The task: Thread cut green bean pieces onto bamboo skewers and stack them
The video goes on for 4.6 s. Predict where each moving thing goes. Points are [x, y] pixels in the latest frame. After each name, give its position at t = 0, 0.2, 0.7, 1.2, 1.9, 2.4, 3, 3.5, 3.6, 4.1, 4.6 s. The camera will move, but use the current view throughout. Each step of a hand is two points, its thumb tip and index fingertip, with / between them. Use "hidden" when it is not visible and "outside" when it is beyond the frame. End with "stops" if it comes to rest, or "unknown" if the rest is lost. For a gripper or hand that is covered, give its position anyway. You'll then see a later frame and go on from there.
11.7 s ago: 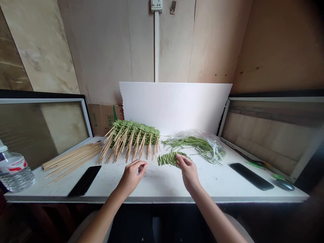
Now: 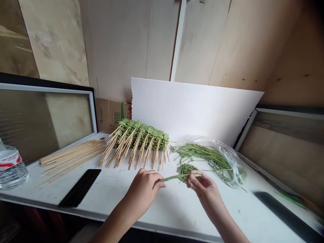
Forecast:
long green bean: [175, 178] [170, 184] [184, 188] [191, 190] [180, 191] [169, 192] [169, 198] [163, 201] [162, 200] [163, 204] [141, 189]
left hand: [164, 183]/[166, 187] [160, 184]/[162, 188] [173, 183]/[175, 191] [180, 183]/[182, 190] [164, 186]/[169, 190] [155, 190]/[157, 190] [161, 196]/[162, 195] [168, 202]/[172, 205] [167, 201]/[171, 204] [166, 207]/[172, 219] [153, 192]/[158, 198]
right hand: [190, 175]/[188, 174] [185, 184]/[186, 184] [200, 191]/[193, 173] [206, 195]/[201, 170] [225, 178]/[215, 190] [184, 197]/[181, 196] [177, 205]/[178, 199] [173, 209]/[173, 207] [174, 207]/[175, 207] [176, 209]/[174, 214] [189, 191]/[188, 193]

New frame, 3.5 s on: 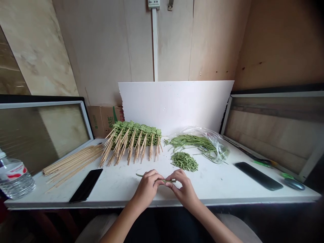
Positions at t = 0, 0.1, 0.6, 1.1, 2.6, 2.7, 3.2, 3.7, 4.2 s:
long green bean: [158, 179] [157, 179] [158, 182] [139, 174] [158, 182] [159, 182] [152, 180] [153, 173] [161, 180]
left hand: [162, 179]/[166, 181] [162, 179]/[164, 181] [161, 184]/[166, 191] [150, 175]/[155, 179] [163, 182]/[167, 190] [163, 183]/[167, 191] [158, 181]/[161, 188] [152, 175]/[159, 170] [160, 180]/[165, 175]
right hand: [166, 183]/[166, 182] [167, 181]/[167, 181] [169, 183]/[167, 186] [178, 168]/[178, 170] [168, 180]/[167, 183] [167, 181]/[167, 184] [178, 174]/[178, 179] [174, 178]/[172, 178] [167, 181]/[165, 176]

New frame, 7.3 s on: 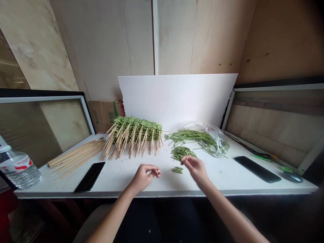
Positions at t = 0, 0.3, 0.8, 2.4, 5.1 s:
left hand: [161, 170]/[162, 177] [158, 173]/[161, 173] [180, 177]/[181, 177] unknown

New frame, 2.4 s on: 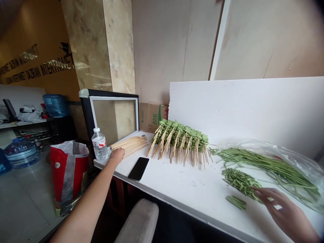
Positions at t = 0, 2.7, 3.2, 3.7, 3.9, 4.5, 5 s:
bare bamboo skewer: hidden [139, 147] [138, 146] [159, 132] [171, 137] [215, 207] [231, 218]

